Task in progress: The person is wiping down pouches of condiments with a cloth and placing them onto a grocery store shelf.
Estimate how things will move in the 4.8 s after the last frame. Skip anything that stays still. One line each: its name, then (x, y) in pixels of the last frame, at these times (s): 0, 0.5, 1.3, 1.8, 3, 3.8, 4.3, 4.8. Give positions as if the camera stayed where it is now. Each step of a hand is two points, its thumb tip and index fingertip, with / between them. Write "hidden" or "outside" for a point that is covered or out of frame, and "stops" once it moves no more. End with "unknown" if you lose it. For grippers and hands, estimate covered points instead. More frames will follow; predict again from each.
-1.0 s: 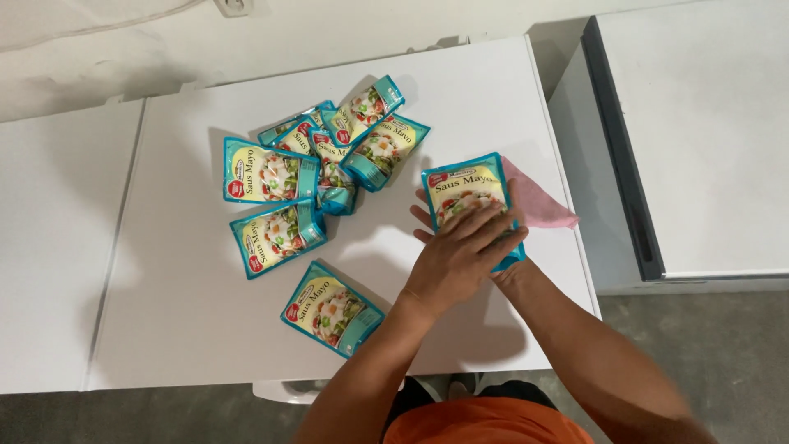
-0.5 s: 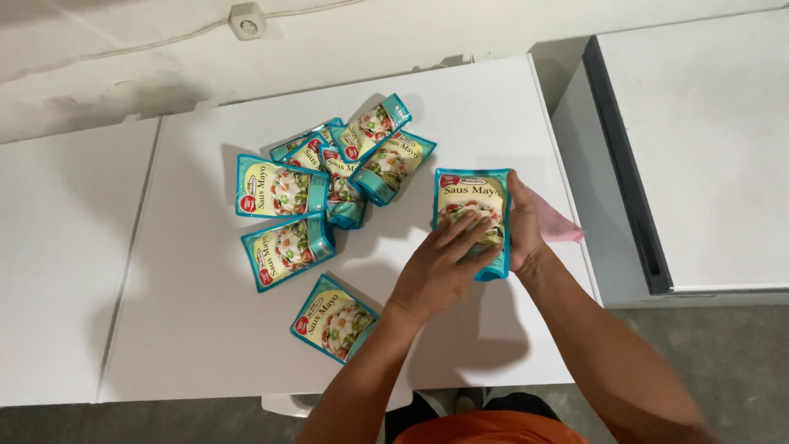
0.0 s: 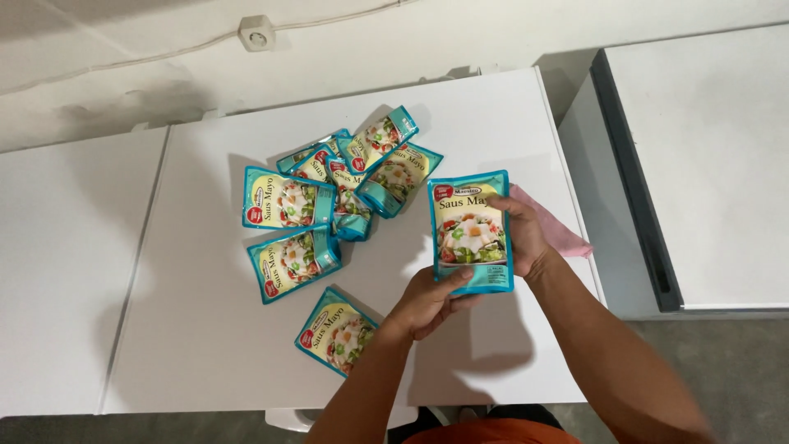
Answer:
teal Saus Mayo pouch: (471, 233) (459, 232) (430, 64) outside outside outside outside outside
left hand: (467, 268)/(477, 266) (405, 234)/(439, 260) (406, 83)/(438, 92) outside outside outside outside outside
right hand: (490, 199)/(456, 204) (464, 221)/(450, 223) (449, 64)/(424, 74) outside outside outside outside outside

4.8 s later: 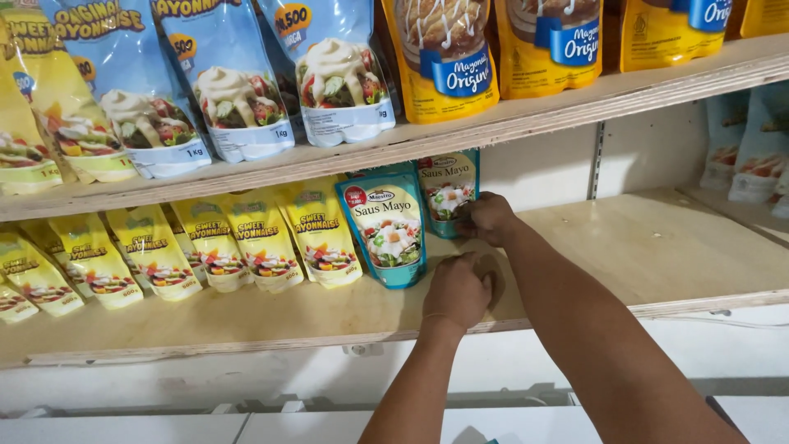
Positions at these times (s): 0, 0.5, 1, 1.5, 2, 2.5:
left hand: (489, 275)/(479, 257) (492, 276)/(480, 258) (493, 273)/(493, 274) (516, 338)/(510, 311) outside outside
right hand: (461, 211)/(460, 202) (465, 207)/(458, 204) (470, 229)/(469, 238) (518, 344)/(511, 300) outside outside

